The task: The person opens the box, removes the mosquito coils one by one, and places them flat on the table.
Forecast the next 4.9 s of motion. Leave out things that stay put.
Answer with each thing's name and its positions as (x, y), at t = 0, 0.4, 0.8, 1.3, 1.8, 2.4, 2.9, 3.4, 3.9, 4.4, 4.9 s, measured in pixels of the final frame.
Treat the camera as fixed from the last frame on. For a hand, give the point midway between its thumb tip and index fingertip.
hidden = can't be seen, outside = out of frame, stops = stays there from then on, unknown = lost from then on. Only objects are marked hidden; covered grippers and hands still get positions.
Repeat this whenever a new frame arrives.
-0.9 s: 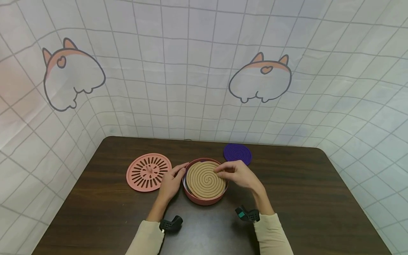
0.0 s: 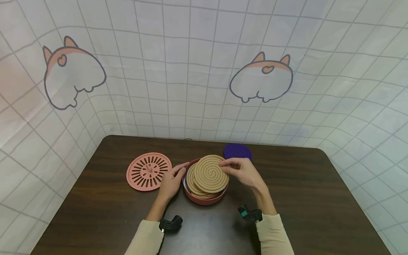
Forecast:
tan spiral mosquito coil: (212, 174) (217, 167) (221, 163) (229, 157) (237, 153) (245, 151) (248, 151) (253, 151) (258, 152) (263, 153) (267, 154)
right hand: (220, 166) (225, 161) (230, 158) (238, 154) (245, 152) (252, 151) (255, 151) (259, 153) (263, 154) (266, 155) (270, 156)

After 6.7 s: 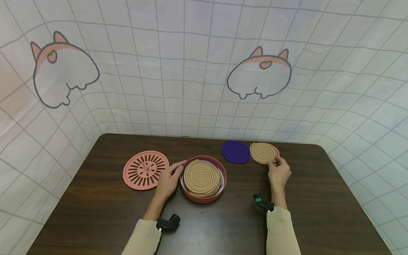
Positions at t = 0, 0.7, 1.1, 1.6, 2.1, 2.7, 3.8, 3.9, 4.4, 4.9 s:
right hand: (269, 157) (272, 157) (274, 155) (272, 151) (271, 149) (266, 146) (245, 145) (243, 145) (236, 147) (230, 148)

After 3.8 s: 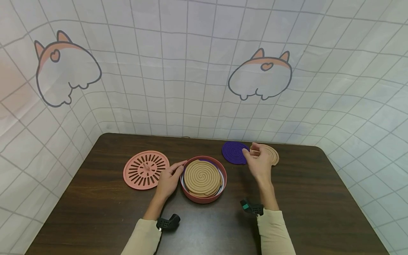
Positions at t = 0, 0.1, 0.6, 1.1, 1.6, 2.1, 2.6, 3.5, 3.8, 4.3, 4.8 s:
right hand: (245, 146) (244, 146) (237, 148) (230, 148) (224, 151) (220, 154) (215, 158) (211, 163) stops

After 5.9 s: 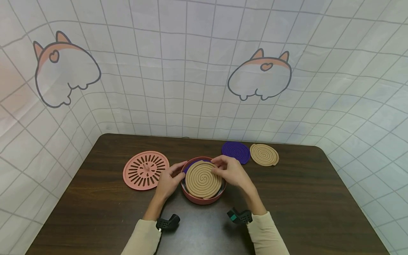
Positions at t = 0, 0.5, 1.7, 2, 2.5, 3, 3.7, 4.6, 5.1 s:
tan spiral mosquito coil: (203, 179) (203, 179) (205, 179) (206, 177) (211, 171) (219, 164) (231, 156) (245, 152) (254, 150)
right hand: (211, 166) (210, 167) (213, 170) (214, 168) (220, 163) (229, 159) (241, 153) (254, 150) (263, 149)

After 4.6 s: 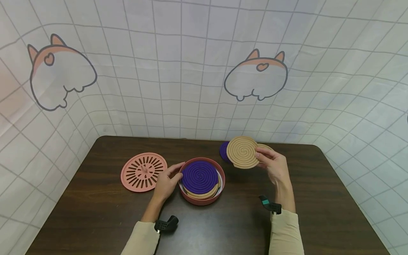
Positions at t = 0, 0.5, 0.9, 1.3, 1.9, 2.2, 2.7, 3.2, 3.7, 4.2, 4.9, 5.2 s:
tan spiral mosquito coil: (243, 152) (251, 150) (257, 148) (264, 149) (272, 151) (279, 153) (287, 155) (294, 156) (293, 156) (291, 155) stops
right hand: (252, 150) (260, 149) (266, 149) (271, 150) (278, 153) (284, 155) (291, 157) (297, 157) stops

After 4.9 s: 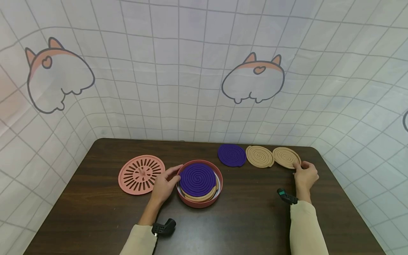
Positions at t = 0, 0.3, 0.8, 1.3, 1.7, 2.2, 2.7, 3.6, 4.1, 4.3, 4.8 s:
right hand: (294, 161) (295, 161) (296, 159) (292, 152) (287, 150) (279, 147) (267, 145) (249, 144) (236, 147) (232, 148) (225, 151)

